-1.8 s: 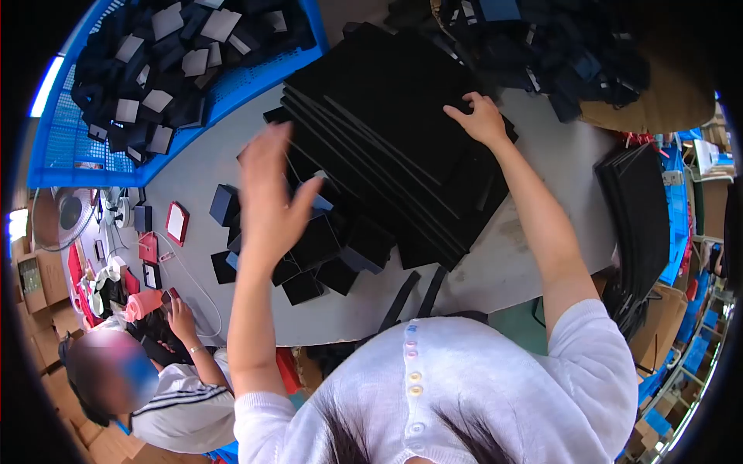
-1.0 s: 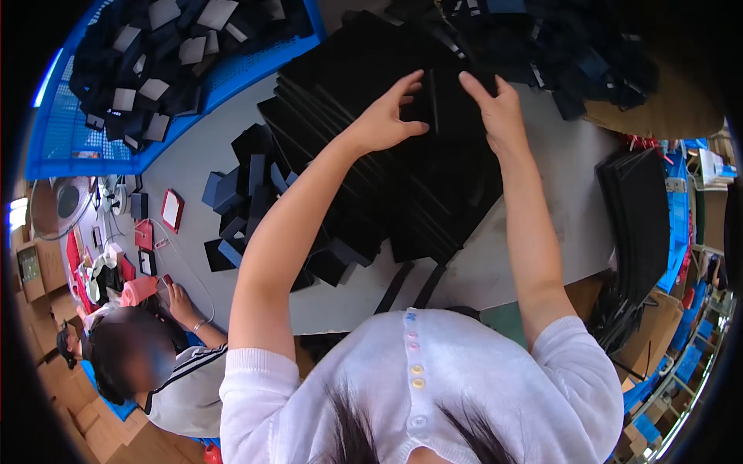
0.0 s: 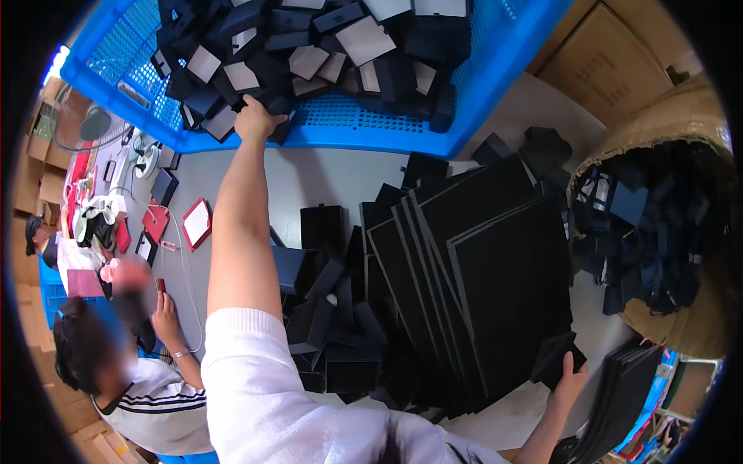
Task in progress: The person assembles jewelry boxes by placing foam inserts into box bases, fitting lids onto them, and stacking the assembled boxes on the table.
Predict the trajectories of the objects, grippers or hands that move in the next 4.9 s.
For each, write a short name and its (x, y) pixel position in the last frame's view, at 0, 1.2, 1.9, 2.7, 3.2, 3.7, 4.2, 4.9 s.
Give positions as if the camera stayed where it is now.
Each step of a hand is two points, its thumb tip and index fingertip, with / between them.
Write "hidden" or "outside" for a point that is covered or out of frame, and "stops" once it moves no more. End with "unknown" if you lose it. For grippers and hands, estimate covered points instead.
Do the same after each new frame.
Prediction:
navy box base: (279, 125) (404, 347) (396, 375) (349, 385) hidden hidden hidden hidden
navy box base: hidden (225, 405) (225, 405) (314, 175) (431, 385) (399, 365) hidden hidden
black foam insert: (554, 357) (425, 358) (397, 376) (349, 387) hidden hidden hidden hidden
black foam insert: (563, 364) (496, 355) (460, 364) (491, 344) (421, 333) (381, 334) hidden hidden
left hand: (284, 119)/(251, 101) (381, 389)/(386, 359) (400, 416)/(395, 381) (303, 186)/(294, 157) (420, 378)/(428, 341) (409, 399)/(407, 337) (521, 312)/(544, 271) (515, 276)/(533, 244)
right hand: (572, 353)/(577, 344) (500, 414)/(513, 398) (482, 401)/(480, 371) (504, 359)/(518, 337) (463, 376)/(486, 351) (495, 367)/(507, 339) (550, 251)/(570, 238) (550, 246)/(568, 240)

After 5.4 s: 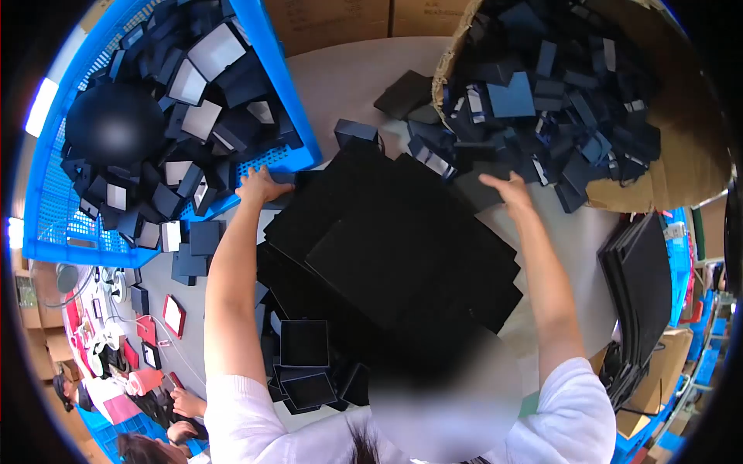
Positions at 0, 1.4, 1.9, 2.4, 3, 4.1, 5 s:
navy box base: (280, 186) (420, 316) (417, 318) (434, 375) (341, 380) hidden hidden
navy box base: hidden (200, 274) (200, 274) (200, 274) (200, 274) (257, 301) (318, 329)
black foam insert: (479, 188) (468, 307) (476, 303) (452, 356) (344, 371) hidden hidden
black foam insert: hidden hidden hidden hidden hidden (372, 272) (330, 320)
left hand: (295, 191)/(270, 165) (417, 339)/(413, 330) (412, 333)/(421, 304) (438, 380)/(438, 348) (349, 373)/(320, 328) (257, 352)/(199, 297) (257, 388)/(223, 342)
right hand: (483, 180)/(492, 172) (465, 323)/(462, 293) (493, 306)/(489, 284) (468, 341)/(453, 325) (456, 306)/(457, 283) (336, 356)/(322, 324) (371, 347)/(362, 316)

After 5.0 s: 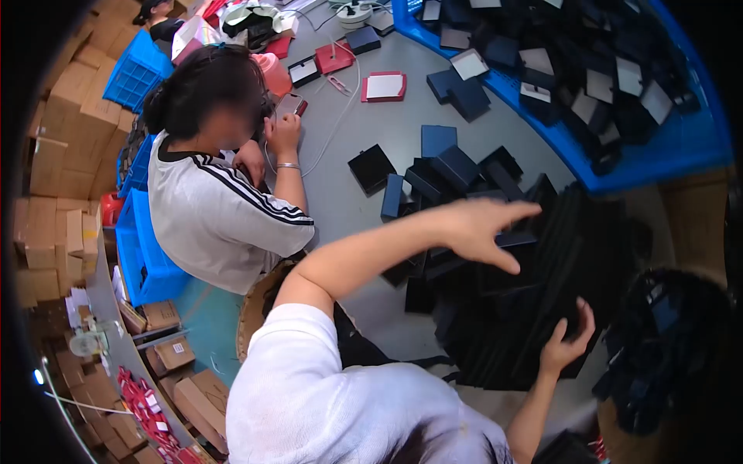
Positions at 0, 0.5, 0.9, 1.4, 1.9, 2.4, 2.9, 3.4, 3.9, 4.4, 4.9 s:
red box with white interior: (383, 87) (395, 78) (405, 88) (388, 113) stops
navy box base: (509, 258) (502, 223) (502, 223) hidden hidden hidden hidden hidden hidden hidden hidden
navy box base: (469, 99) (469, 99) (469, 99) (469, 99) (469, 99) (419, 76) (518, 229) (499, 332) (469, 361) (464, 359) (483, 254)
navy box base: (443, 85) (443, 85) (443, 85) (443, 85) (443, 85) (392, 68) (385, 66) stops
black foam insert: (509, 261) (503, 225) (503, 225) hidden hidden hidden hidden hidden hidden hidden hidden
black foam insert: hidden hidden hidden hidden (547, 373) (555, 360) (553, 285) (494, 331) (464, 358) (461, 357) (481, 254)
black foam insert: hidden hidden hidden hidden hidden hidden hidden hidden hidden (548, 378) (557, 411)
left hand: (516, 252)/(538, 199) (446, 111)/(435, 91) (408, 90)/(396, 79) (391, 102)/(383, 100) (466, 100)/(461, 77) (429, 85)/(418, 54) (499, 261)/(530, 174) (486, 361)/(526, 295) (461, 372)/(498, 337) (443, 379)/(502, 339) (489, 277)/(502, 223)
right hand: (565, 320)/(589, 304) (533, 354)/(559, 330) (542, 360)/(562, 330) (537, 369)/(564, 342) (529, 389)/(563, 369) (539, 363)/(575, 349) (535, 309)/(570, 270) (480, 358)/(516, 324) (529, 380)/(550, 371) (538, 373)/(551, 373) (558, 413)/(562, 417)

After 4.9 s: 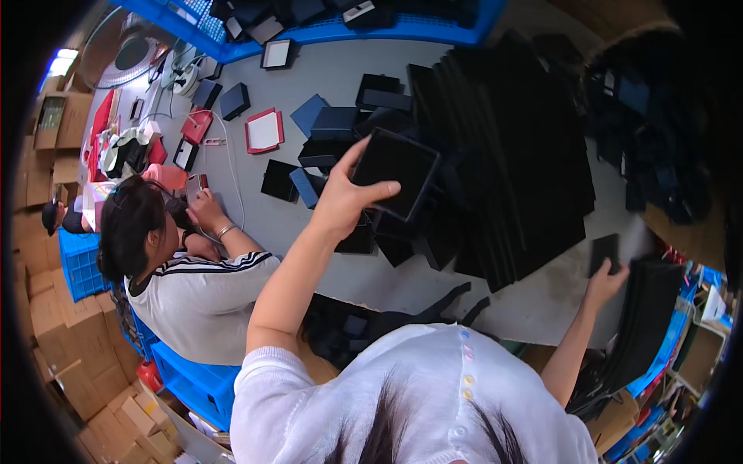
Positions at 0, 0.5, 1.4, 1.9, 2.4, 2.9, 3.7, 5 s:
navy box base: (392, 174) (374, 118) hidden hidden hidden hidden hidden hidden
navy box base: (234, 101) (234, 101) (234, 101) (234, 101) (234, 101) (234, 101) (234, 101) (294, 52)
navy box base: (277, 55) (277, 55) (445, 106) (516, 160) hidden hidden hidden hidden
black foam insert: (392, 175) (372, 115) hidden hidden hidden hidden hidden hidden
black foam insert: (604, 255) (551, 201) (468, 113) (516, 163) hidden hidden hidden hidden
black foam insert: hidden hidden hidden hidden hidden hidden (565, 122) (544, 107)
left hand: (402, 189)/(383, 136) (353, 86)/(317, 47) (442, 145)/(457, 58) (501, 188)/(511, 96) (518, 156)/(539, 94) (536, 160)/(545, 114) (564, 116)/(537, 63) (301, 76)/(270, 36)
right hand: (606, 257)/(613, 257) (537, 208)/(557, 197) (474, 154)/(463, 119) (527, 159)/(540, 115) (565, 103)/(585, 105) (577, 106)/(590, 116) (583, 107)/(582, 103) (538, 128)/(562, 100)

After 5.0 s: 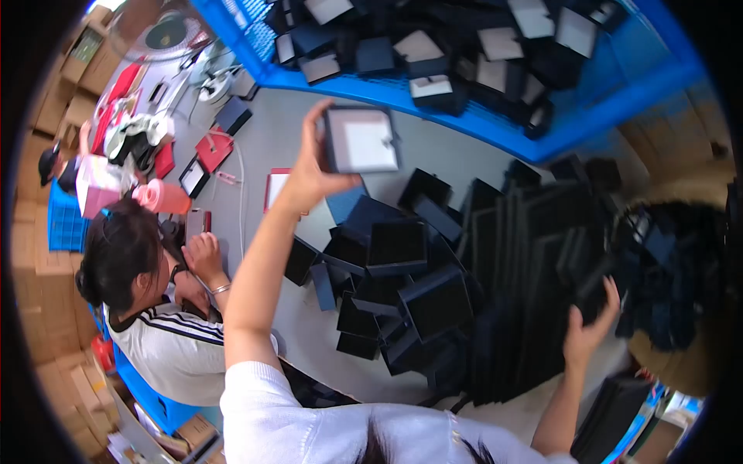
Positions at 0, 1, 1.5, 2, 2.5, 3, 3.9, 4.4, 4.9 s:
navy box base: (360, 139) (510, 342) (510, 342) hidden hidden hidden hidden hidden hidden
navy box base: (433, 90) (433, 90) (441, 121) (570, 315) (476, 341) hidden hidden hidden hidden
navy box base: hidden hidden hidden hidden hidden (414, 88) (561, 339) (469, 310) hidden
black foam insert: (592, 292) (523, 352) (523, 352) hidden hidden hidden hidden hidden hidden
black foam insert: hidden (590, 261) (607, 267) (570, 315) (466, 337) hidden hidden hidden hidden
black foam insert: hidden (570, 255) (570, 255) (572, 256) (574, 256) (588, 274) (545, 324) (449, 302) hidden
black foam insert: hidden hidden hidden hidden hidden hidden hidden (563, 282) (583, 275)
left hand: (361, 180)/(334, 101) (461, 203)/(458, 146) (427, 125)/(424, 106) (561, 281)/(566, 249) (472, 313)/(500, 256) (414, 82)/(410, 92) (560, 327)/(566, 286) (495, 265)/(501, 212) (468, 128)/(475, 93)
right hand: (578, 308)/(608, 283) (579, 284)/(599, 260) (591, 289)/(614, 265) (556, 362)/(575, 309) (570, 285)/(590, 256) (577, 292)/(600, 262) (571, 339)/(598, 308) (565, 294)/(594, 268) (588, 283)/(591, 267)

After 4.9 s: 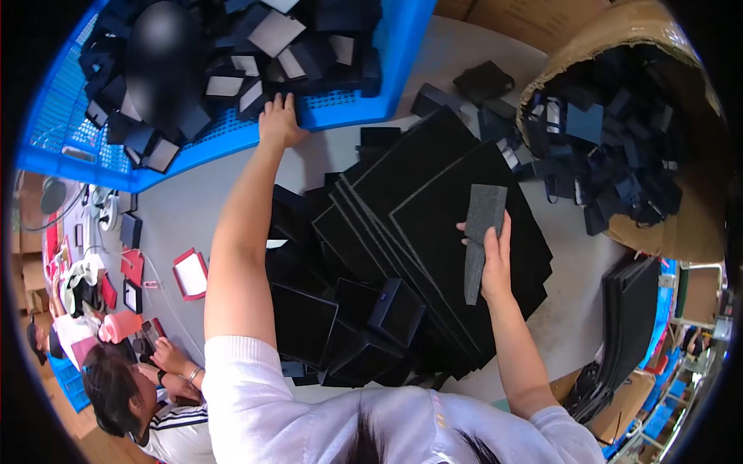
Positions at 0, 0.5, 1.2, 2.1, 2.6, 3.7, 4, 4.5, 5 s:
navy box base: (284, 104) (268, 162) (433, 340) (305, 324) (305, 324) (305, 324) (305, 324) (305, 324) hidden
navy box base: hidden (248, 115) (248, 115) (246, 114) (262, 201) (266, 283) (234, 281) hidden hidden
navy box base: hidden hidden hidden hidden hidden hidden hidden (310, 76) (381, 305)
black foam insert: (485, 215) (486, 223) (431, 315) (305, 325) (305, 325) (305, 325) (305, 325) (305, 325) hidden
black foam insert: hidden hidden hidden (466, 231) (428, 239) (266, 269) (233, 278) hidden hidden
black foam insert: hidden hidden hidden hidden hidden (491, 268) (491, 268) (494, 269) (472, 315)
left hand: (302, 130)/(291, 93) (245, 141)/(247, 119) (428, 347)/(443, 298) (240, 114)/(240, 135) (241, 185)/(236, 141) (288, 283)/(236, 193) (242, 230)/(241, 181) (322, 71)/(312, 78) (375, 332)/(377, 245)
right hand: (487, 227)/(490, 202) (480, 276)/(508, 223) (460, 340)/(460, 301) (456, 266)/(467, 219) (430, 282)/(439, 227) (482, 292)/(494, 252) (486, 285)/(498, 250) (488, 290)/(502, 253) (461, 348)/(476, 305)

